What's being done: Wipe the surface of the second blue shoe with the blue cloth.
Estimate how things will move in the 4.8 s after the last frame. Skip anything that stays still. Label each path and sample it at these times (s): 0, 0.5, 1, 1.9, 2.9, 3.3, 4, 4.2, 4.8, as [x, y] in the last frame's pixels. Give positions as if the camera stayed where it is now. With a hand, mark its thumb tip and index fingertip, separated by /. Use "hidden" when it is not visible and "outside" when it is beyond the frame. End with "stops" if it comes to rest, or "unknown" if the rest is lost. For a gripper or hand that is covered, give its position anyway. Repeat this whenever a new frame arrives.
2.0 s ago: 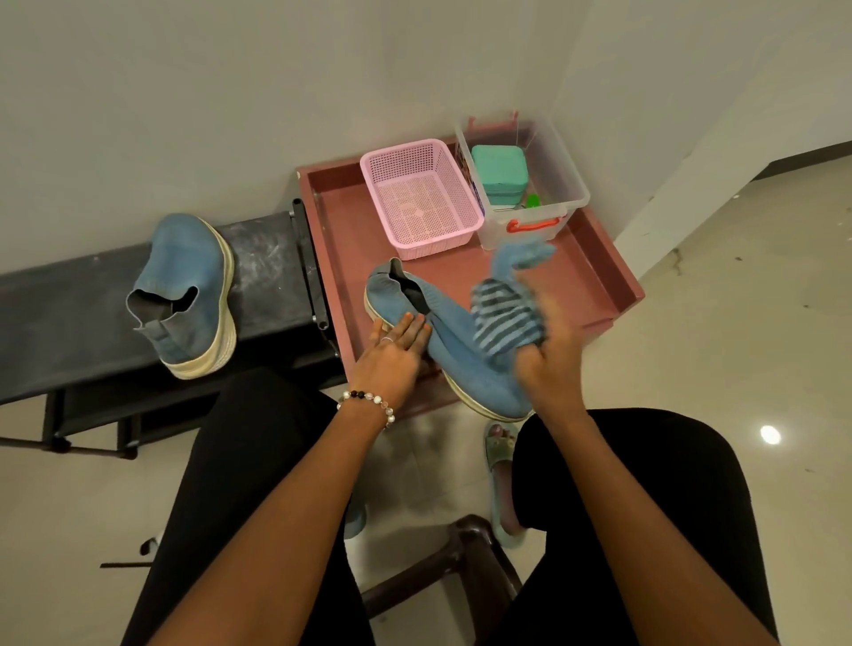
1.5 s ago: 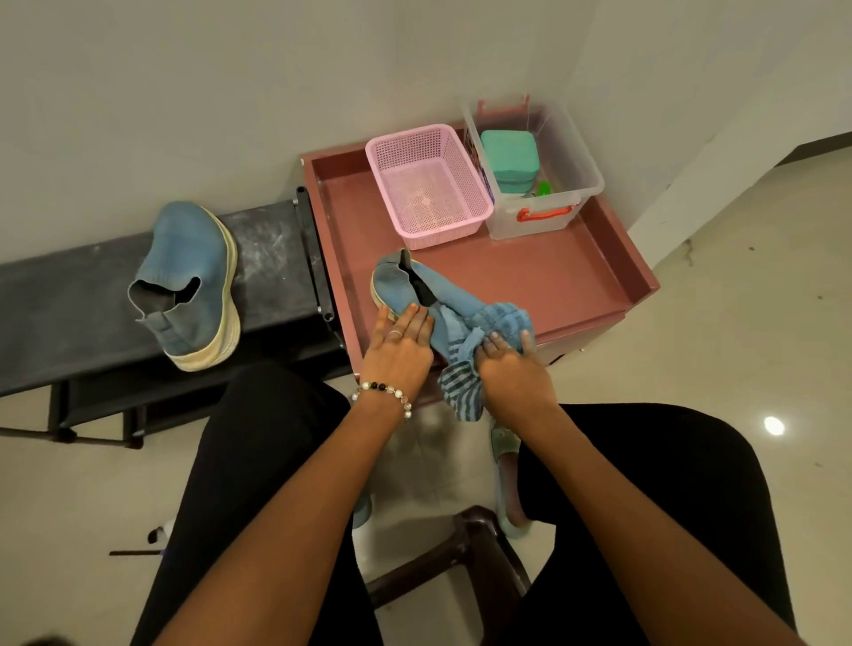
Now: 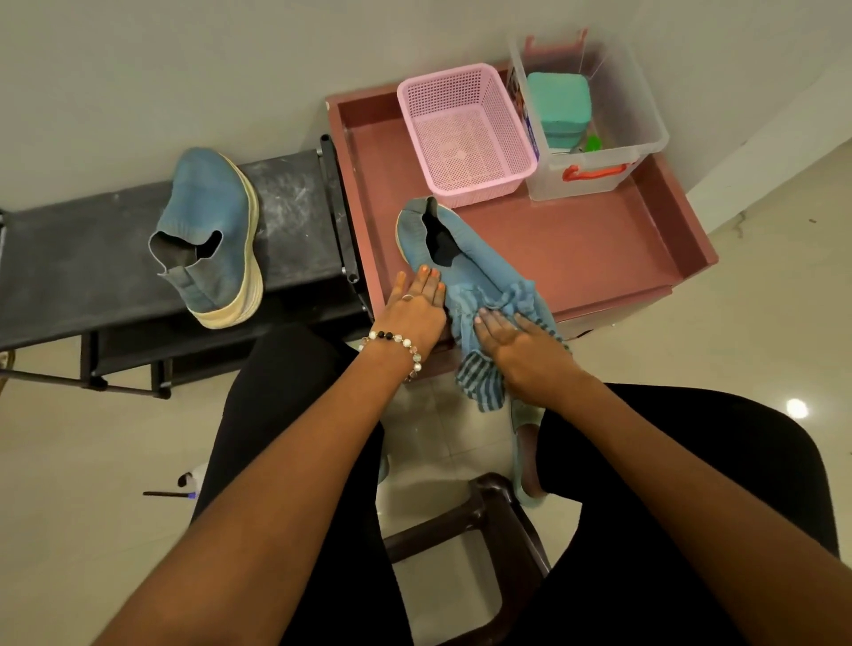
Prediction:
blue striped cloth: [487, 333] [485, 314] [478, 291] [480, 313] [474, 301] [529, 372] [476, 300] [499, 335] [554, 299]
left hand: [424, 308]/[439, 271] [440, 309]/[440, 272] [437, 308]/[440, 271] [441, 308]/[440, 278] [428, 311]/[440, 266] [433, 329]/[443, 271] [424, 315]/[447, 266] [433, 312]/[446, 268] [432, 304]/[446, 256]
right hand: [503, 353]/[483, 315] [499, 338]/[476, 293] [477, 317]/[457, 266] [500, 334]/[466, 282] [491, 307]/[455, 278] [560, 382]/[511, 341] [489, 309]/[459, 275] [517, 345]/[485, 310] [575, 306]/[553, 278]

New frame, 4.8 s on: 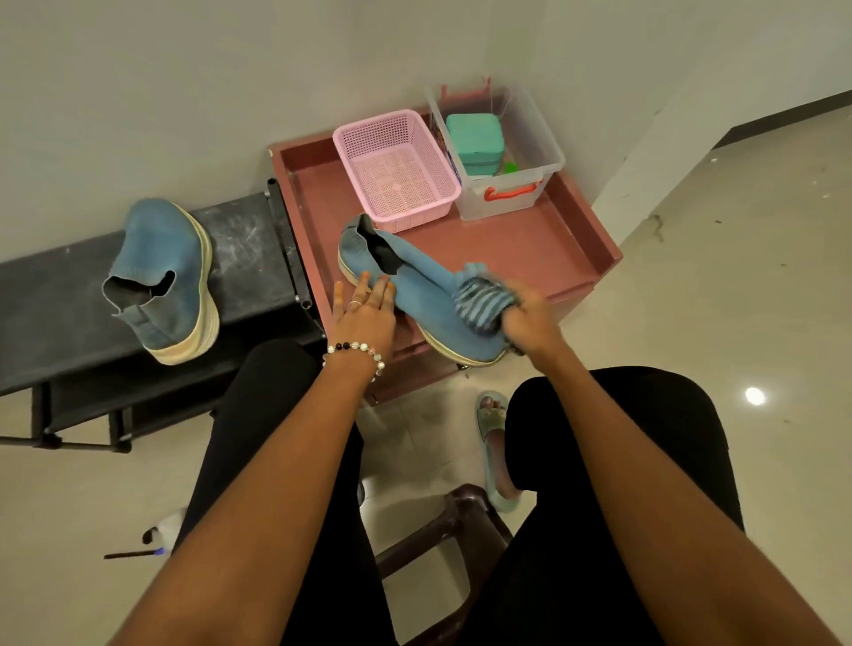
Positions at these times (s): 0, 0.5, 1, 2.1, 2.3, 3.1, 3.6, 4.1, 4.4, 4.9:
blue slip-on shoe: [421, 292] [401, 293] [388, 289] [384, 289] [395, 295] [396, 292] [394, 294] [396, 291] [389, 285] [389, 287]
blue striped cloth: [485, 301] [470, 274] [432, 324] [424, 316] [403, 279] [438, 355] [412, 288] [432, 358] [422, 313] [415, 306]
left hand: [378, 318]/[388, 274] [404, 326]/[386, 279] [402, 337]/[369, 286] [392, 367]/[367, 287] [389, 363]/[375, 294] [410, 351]/[377, 284] [418, 352]/[378, 285] [408, 348]/[378, 284] stops
right hand: [502, 305]/[482, 283] [482, 289]/[481, 240] [437, 339]/[424, 301] [436, 331]/[413, 295] [413, 292]/[387, 259] [459, 371]/[427, 329] [421, 300]/[393, 264] [450, 371]/[428, 345] [428, 319]/[408, 304] [430, 331]/[406, 293]

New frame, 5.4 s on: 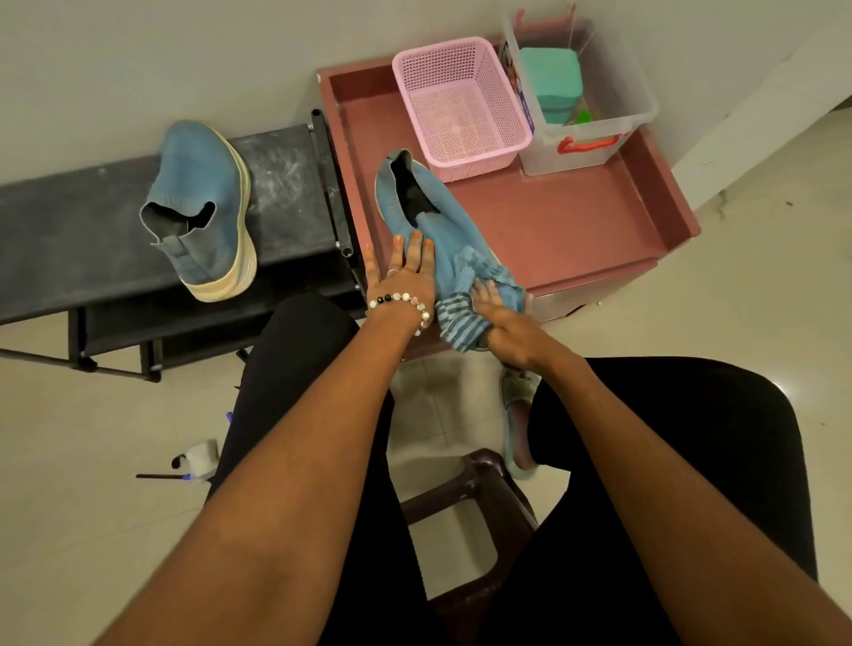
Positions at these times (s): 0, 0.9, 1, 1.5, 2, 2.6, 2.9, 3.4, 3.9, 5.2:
blue slip-on shoe: [445, 242] [444, 239] [448, 241] [455, 250] [453, 250] [452, 249] [446, 246] [446, 247] [448, 246] [493, 278]
blue striped cloth: [473, 301] [475, 278] [479, 301] [552, 258] [482, 326] [537, 288] [491, 238] [481, 230] [498, 313] [597, 275]
left hand: [408, 298]/[425, 232] [436, 302]/[425, 233] [424, 292]/[425, 233] [463, 316]/[427, 233] [451, 308]/[426, 234] [466, 315]/[428, 233] [460, 314]/[424, 233] [463, 319]/[422, 235] [458, 312]/[423, 235] [466, 383]/[486, 317]
right hand: [483, 318]/[467, 283] [470, 320]/[468, 276] [485, 340]/[473, 293] [571, 278]/[552, 251] [491, 356]/[482, 307] [563, 277]/[542, 260] [502, 278]/[479, 233] [468, 264]/[461, 217] [538, 324]/[497, 303] [622, 268]/[608, 259]

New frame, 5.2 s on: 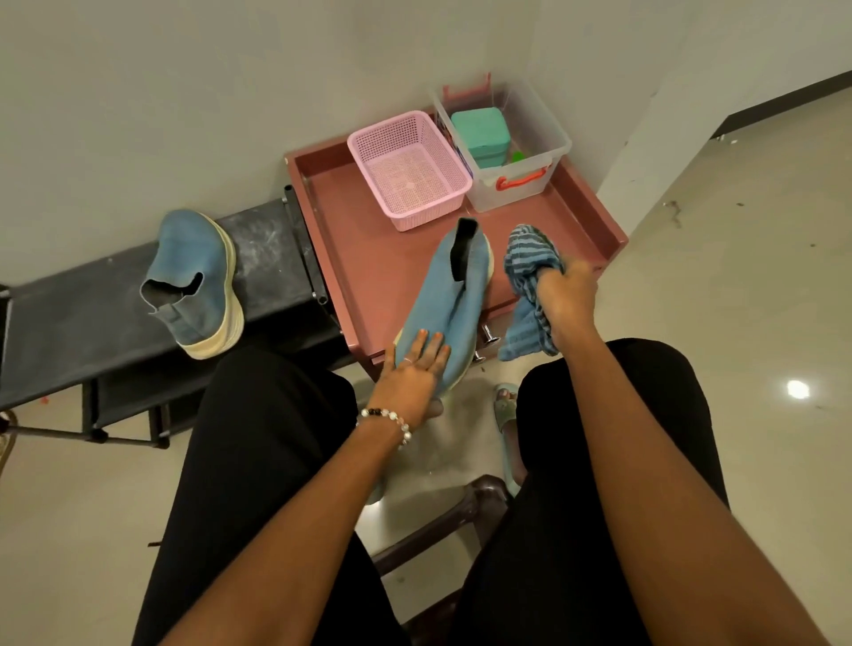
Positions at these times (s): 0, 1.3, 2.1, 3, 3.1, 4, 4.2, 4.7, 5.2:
blue slip-on shoe: [447, 304] [483, 265] [479, 270] [481, 268] [479, 264] [484, 271] [488, 268] [487, 267] [483, 278]
blue striped cloth: [530, 288] [457, 298] [500, 285] [452, 308] [462, 307] [479, 302] [452, 306] [465, 303] [529, 273]
left hand: [437, 402]/[447, 339] [395, 305]/[405, 260] [416, 311]/[409, 262] [405, 321]/[412, 263] [412, 325]/[413, 265] [412, 333]/[417, 269] [400, 315]/[418, 269] [405, 322]/[417, 269] [413, 333]/[419, 270]
right hand: [548, 279]/[537, 273] [429, 336]/[424, 294] [507, 309]/[481, 281] [459, 332]/[422, 315] [464, 322]/[435, 306] [466, 320]/[461, 316] [418, 321]/[416, 324] [430, 323]/[426, 304] [512, 302]/[516, 265]

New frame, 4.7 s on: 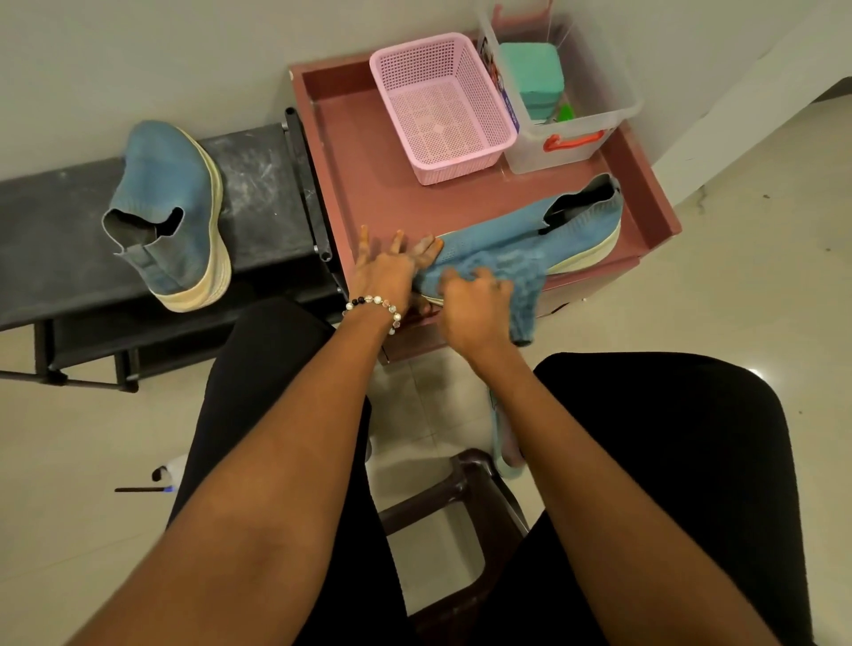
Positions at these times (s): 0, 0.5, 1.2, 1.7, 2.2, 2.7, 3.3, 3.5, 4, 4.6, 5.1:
blue slip-on shoe: [522, 242] [516, 255] [519, 253] [511, 247] [507, 253] [480, 252] stops
blue striped cloth: [495, 282] [571, 256] [582, 252] [581, 272] [592, 263] [561, 259] [571, 259] [506, 278] [535, 275] [534, 272] [560, 266]
left hand: [420, 294]/[441, 235] [428, 307]/[443, 236] [420, 302]/[440, 234] [471, 291]/[507, 264] [457, 291]/[473, 257] [426, 292]/[447, 253] [425, 292]/[447, 251] [432, 296]/[443, 260] [426, 295]/[445, 255] [425, 301]/[444, 256] [421, 304]/[446, 251]
right hand: [452, 301]/[449, 277] [547, 287]/[556, 244] [561, 275]/[568, 242] [603, 246]/[595, 226] [551, 289]/[553, 256] [554, 280]/[532, 239] [554, 280]/[543, 248] [472, 294]/[474, 269] [501, 290]/[500, 265] [500, 288]/[500, 266] [535, 286]/[535, 263]

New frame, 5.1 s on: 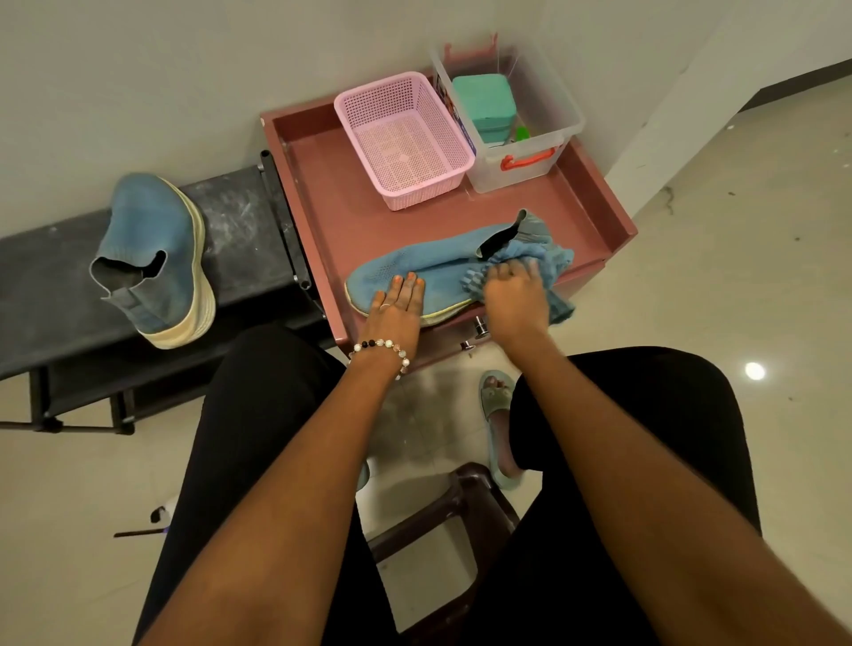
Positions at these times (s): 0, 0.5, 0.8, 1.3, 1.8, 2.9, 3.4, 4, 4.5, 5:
blue striped cloth: [524, 274] [533, 296] [590, 235] [526, 269] [528, 272] [500, 286] [508, 269] [510, 273] [527, 293] [545, 247]
left hand: [397, 321]/[416, 270] [421, 320]/[433, 272] [447, 314]/[457, 270] [441, 318]/[451, 273] [439, 320]/[451, 275] [446, 334]/[457, 286] [442, 338]/[449, 284] [444, 330]/[451, 279] [448, 340]/[450, 278] [438, 330]/[451, 275]
right hand: [503, 295]/[502, 274] [548, 285]/[534, 265] [577, 235]/[587, 217] [540, 304]/[522, 272] [536, 300]/[517, 265] [501, 291]/[471, 282] [502, 291]/[496, 284] [521, 289]/[498, 269] [546, 274]/[512, 250] [527, 274]/[536, 240]

